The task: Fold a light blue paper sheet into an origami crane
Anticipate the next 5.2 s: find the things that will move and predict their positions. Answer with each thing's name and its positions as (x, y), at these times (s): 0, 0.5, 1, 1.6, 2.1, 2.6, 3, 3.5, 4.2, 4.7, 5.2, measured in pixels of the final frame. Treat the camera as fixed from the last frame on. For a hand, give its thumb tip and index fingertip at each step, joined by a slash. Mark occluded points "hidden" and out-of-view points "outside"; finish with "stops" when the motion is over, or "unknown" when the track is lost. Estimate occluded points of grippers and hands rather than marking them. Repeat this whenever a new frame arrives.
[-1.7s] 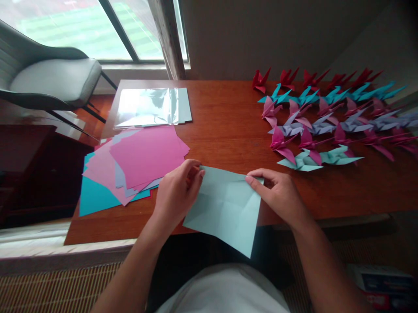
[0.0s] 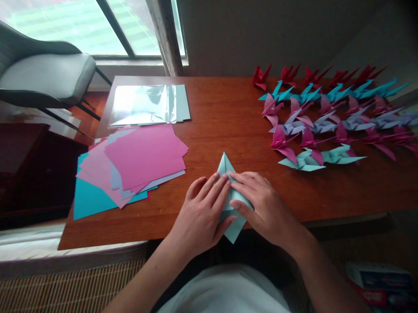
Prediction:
light blue origami paper sheet: (231, 198) (232, 198) (232, 198) (231, 198) (232, 199) (232, 198) (231, 199) (231, 204) (223, 207) (225, 203) (228, 202)
right hand: (229, 203)/(225, 185) (229, 161)/(230, 162) (224, 148)/(230, 153) (221, 150)/(229, 155) (225, 152)/(229, 155) (220, 166)/(227, 156) (225, 152)/(228, 151) (239, 175)/(236, 162) (247, 179)/(246, 182) (246, 185)/(242, 179) (244, 192)/(243, 187)

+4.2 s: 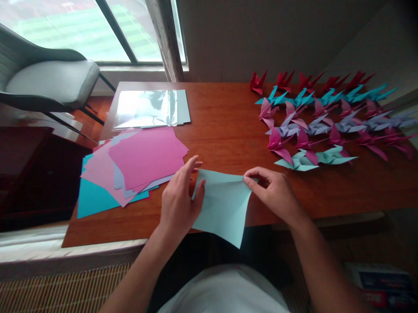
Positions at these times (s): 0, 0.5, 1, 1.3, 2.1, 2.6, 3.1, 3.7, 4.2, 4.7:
left hand: (202, 180)/(199, 158) (216, 196)/(217, 178) (221, 193)/(220, 173) (214, 184)/(215, 169) (212, 182)/(211, 159) (213, 182)/(212, 159) (211, 182)/(212, 158) (210, 183)/(213, 167) (217, 201)/(226, 184) (218, 204)/(226, 186)
right hand: (244, 178)/(244, 181) (244, 184)/(239, 179) (242, 191)/(241, 187) (241, 194)/(232, 182) (242, 196)/(225, 186) (237, 199)/(225, 190) (235, 200)/(222, 192) (237, 199)/(223, 192) (236, 199)/(223, 192) (242, 183)/(236, 182)

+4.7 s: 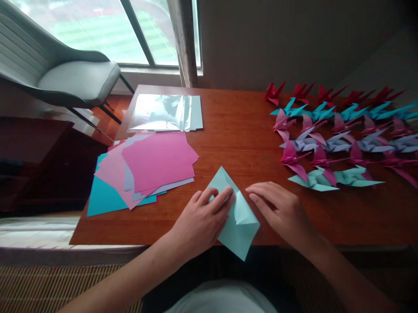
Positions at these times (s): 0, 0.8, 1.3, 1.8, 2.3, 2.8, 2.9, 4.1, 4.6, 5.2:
light blue origami paper sheet: (231, 213) (231, 212) (231, 211) (232, 212) (232, 212) (232, 211) (232, 211) (230, 208) (229, 213) (221, 201)
left hand: (226, 216)/(235, 197) (230, 219)/(233, 198) (230, 218)/(235, 198) (230, 218)/(235, 197) (230, 218)/(236, 197) (229, 217)/(235, 197) (229, 217)/(235, 197) (212, 188)/(209, 166) (211, 187)/(204, 170) (201, 186)/(200, 175)
right hand: (253, 197)/(246, 195) (230, 173)/(236, 177) (221, 159)/(227, 162) (233, 182)/(242, 182) (237, 184)/(244, 185) (221, 162)/(230, 162) (220, 160)/(229, 162) (251, 189)/(239, 173) (245, 189)/(241, 182) (244, 187)/(240, 176)

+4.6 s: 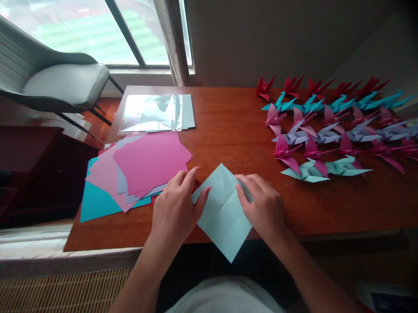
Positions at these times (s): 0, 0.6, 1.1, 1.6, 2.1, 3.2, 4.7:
light blue origami paper sheet: (224, 210) (216, 199) (222, 204) (234, 206) stops
left hand: (205, 185)/(198, 169) (195, 185)/(193, 174) (204, 186)/(206, 170) (233, 210)/(231, 180) (239, 225)/(233, 186) (239, 234)/(231, 192) (241, 232)/(232, 191)
right hand: (239, 185)/(235, 178) (238, 184)/(234, 173) (231, 190)/(227, 178) (239, 187)/(232, 174) (237, 182)/(228, 165) (237, 184)/(230, 166) (236, 180)/(230, 163)

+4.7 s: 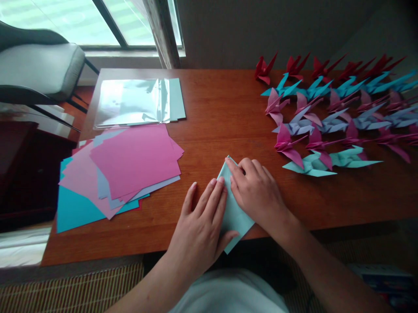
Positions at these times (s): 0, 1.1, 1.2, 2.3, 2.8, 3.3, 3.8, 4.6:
light blue origami paper sheet: (233, 205) (233, 206) (232, 206) (234, 206) (238, 204) (237, 203) (237, 205) (227, 213)
left hand: (239, 233)/(229, 190) (239, 231)/(229, 190) (239, 231)/(230, 190) (241, 229)/(230, 192) (237, 227)/(228, 190) (240, 227)/(228, 190) (238, 226)/(229, 189) (202, 195)/(211, 184)
right hand: (233, 177)/(226, 159) (232, 180)/(222, 165) (231, 182)/(221, 168) (227, 183)/(217, 179) (217, 176)/(215, 145) (232, 147)/(233, 139) (220, 172)/(228, 141) (232, 171)/(225, 153)

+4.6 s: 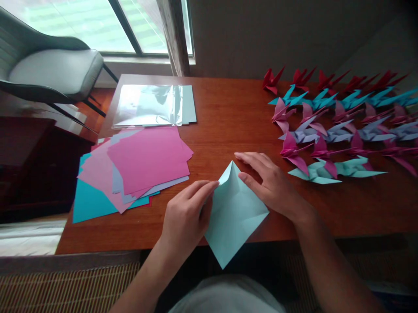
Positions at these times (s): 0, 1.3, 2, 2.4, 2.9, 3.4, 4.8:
light blue origami paper sheet: (234, 213) (230, 197) (228, 200) (224, 204) stops
left hand: (210, 195)/(219, 185) (214, 189)/(219, 171) (218, 189)/(220, 170) (212, 183)/(218, 167) (212, 180)/(216, 158) (211, 180)/(215, 158) (217, 201)/(226, 183)
right hand: (239, 174)/(233, 156) (245, 176)/(249, 179) (242, 189)/(237, 182) (248, 199)/(230, 186) (246, 198)/(231, 184) (247, 199)/(227, 188) (247, 201)/(227, 189)

